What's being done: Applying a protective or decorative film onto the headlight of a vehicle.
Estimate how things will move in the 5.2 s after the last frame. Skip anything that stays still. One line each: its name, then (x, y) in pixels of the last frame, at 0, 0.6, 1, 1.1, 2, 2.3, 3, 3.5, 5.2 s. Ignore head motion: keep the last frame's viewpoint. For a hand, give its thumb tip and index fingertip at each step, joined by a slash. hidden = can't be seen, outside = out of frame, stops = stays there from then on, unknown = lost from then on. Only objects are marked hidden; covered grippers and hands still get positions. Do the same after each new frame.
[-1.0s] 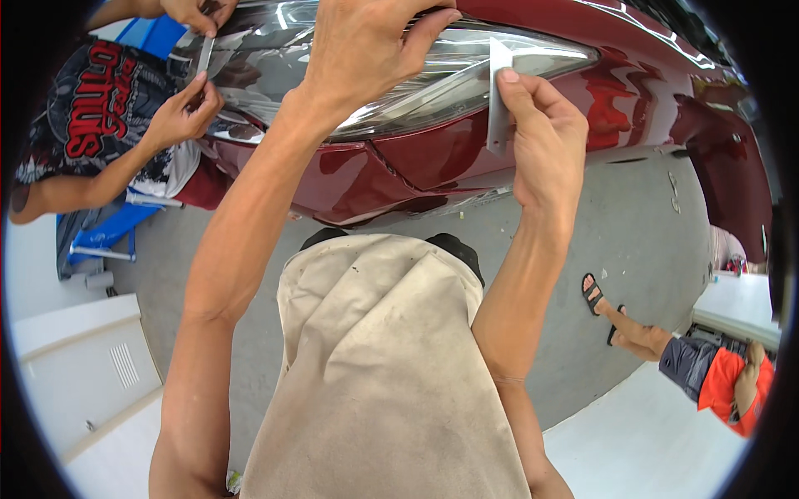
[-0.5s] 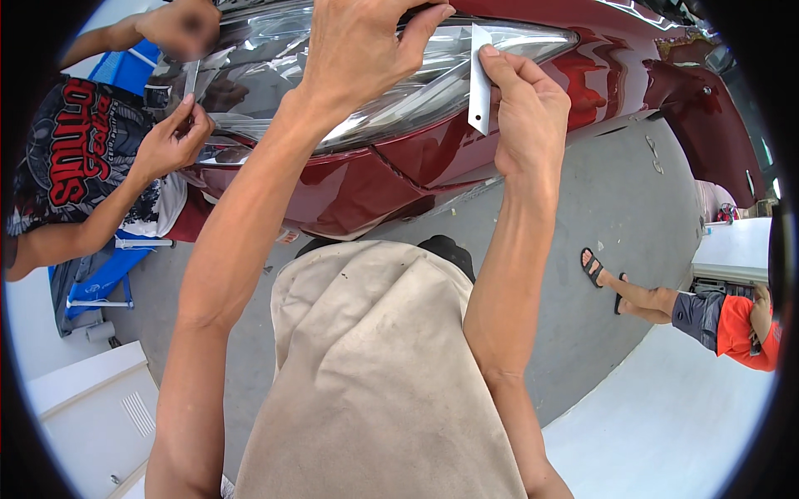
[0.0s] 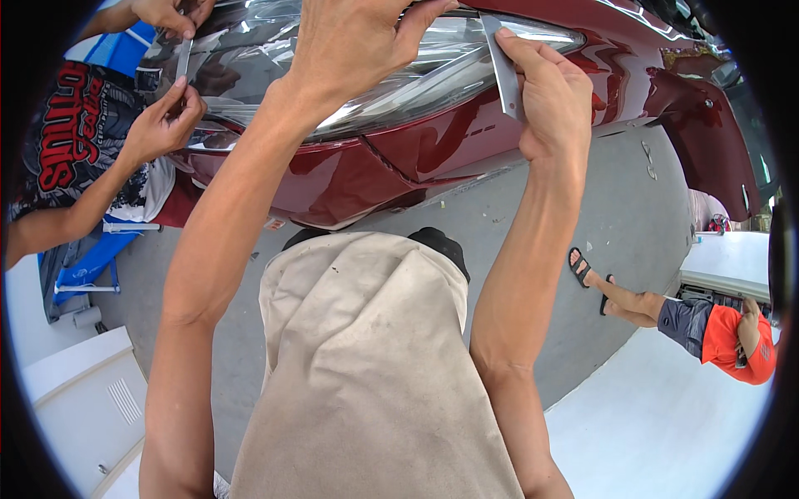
flat grey squeegee card: (503, 67) (515, 60) (511, 54) (509, 55) (512, 59) (508, 61) (489, 60) (414, 58) (442, 24)
left hand: (438, 5)/outside (437, 13)/outside (443, 6)/outside (442, 7)/outside outside outside outside (409, 2)/outside outside
right hand: (500, 33)/(495, 42) (495, 21)/(498, 35) (493, 22)/(492, 38) (493, 22)/(491, 36) (496, 20)/(494, 35) (490, 22)/(491, 41) (482, 20)/(481, 33) (445, 26)/(436, 39) (484, 18)/(463, 31)

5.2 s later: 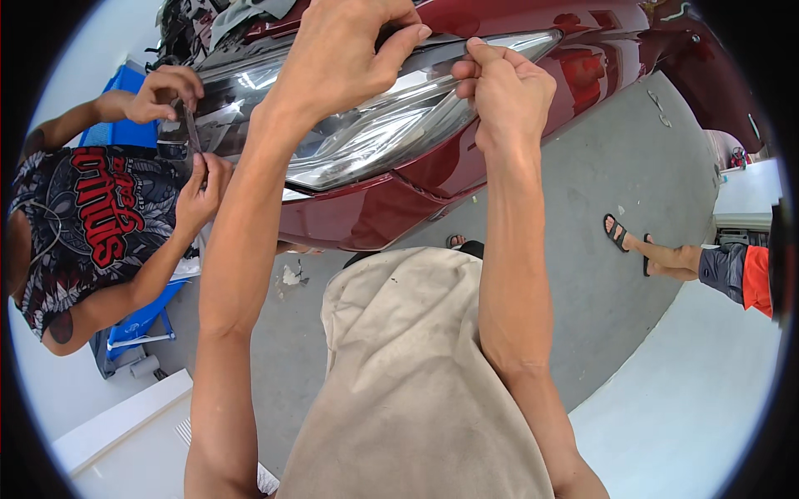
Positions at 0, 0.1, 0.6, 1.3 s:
flat grey squeegee card: (439, 55) (439, 55) (436, 57) (413, 68)
right hand: (474, 41)/(460, 57) (475, 42)/(462, 58) (460, 47)/(449, 62) (428, 53)/(420, 71)

